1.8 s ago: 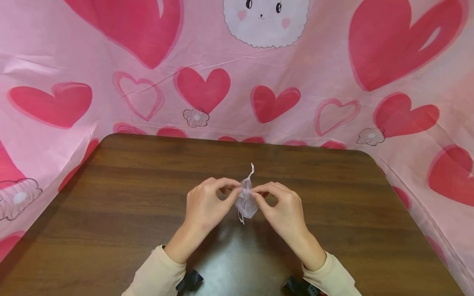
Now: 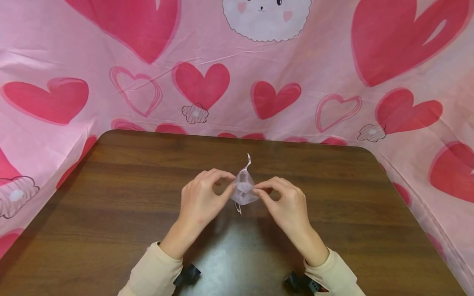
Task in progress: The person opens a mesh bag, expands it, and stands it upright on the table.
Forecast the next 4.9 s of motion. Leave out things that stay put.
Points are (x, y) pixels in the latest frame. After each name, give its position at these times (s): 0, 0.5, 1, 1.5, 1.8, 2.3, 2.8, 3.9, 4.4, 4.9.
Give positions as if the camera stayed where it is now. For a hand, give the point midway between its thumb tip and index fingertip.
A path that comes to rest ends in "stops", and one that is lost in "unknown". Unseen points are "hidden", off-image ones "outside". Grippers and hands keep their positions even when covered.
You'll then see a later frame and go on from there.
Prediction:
small sheer mesh drawstring bag: (244, 190) (245, 200) (244, 201) (241, 196) (243, 198) (246, 202) (239, 199) (246, 199) (242, 207) (242, 200)
left hand: (234, 183) (244, 191) (240, 188) (234, 183) (235, 187) (242, 194) (234, 187) (237, 199) (236, 195) (234, 193)
right hand: (255, 191) (255, 191) (252, 193) (252, 195) (254, 196) (255, 196) (249, 201) (252, 197) (247, 200) (254, 197)

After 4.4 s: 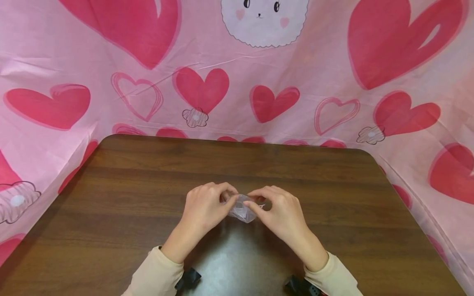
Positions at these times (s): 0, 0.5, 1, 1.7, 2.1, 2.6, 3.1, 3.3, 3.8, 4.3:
small sheer mesh drawstring bag: (241, 209) (241, 202) (244, 211) (240, 198) (241, 198) (243, 200) (244, 202) (242, 201) (239, 202) (243, 207)
right hand: (246, 202) (253, 199) (251, 202) (249, 200) (252, 196) (255, 198) (256, 199) (253, 196) stops

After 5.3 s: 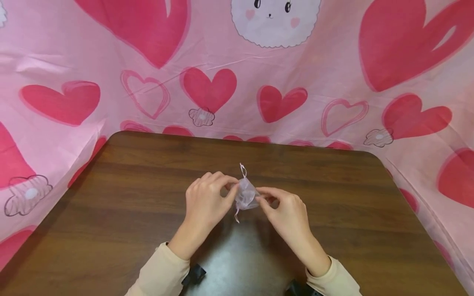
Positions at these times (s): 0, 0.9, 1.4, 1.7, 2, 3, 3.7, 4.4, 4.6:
small sheer mesh drawstring bag: (247, 194) (250, 201) (245, 202) (249, 200) (251, 198) (254, 193) (245, 210) stops
left hand: (236, 184) (241, 189) (236, 189) (237, 188) (239, 187) (229, 195) (226, 187) (238, 202) (238, 203)
right hand: (257, 196) (258, 197) (264, 202) (266, 204) (266, 208) (274, 195) (258, 204) (253, 206) (250, 204)

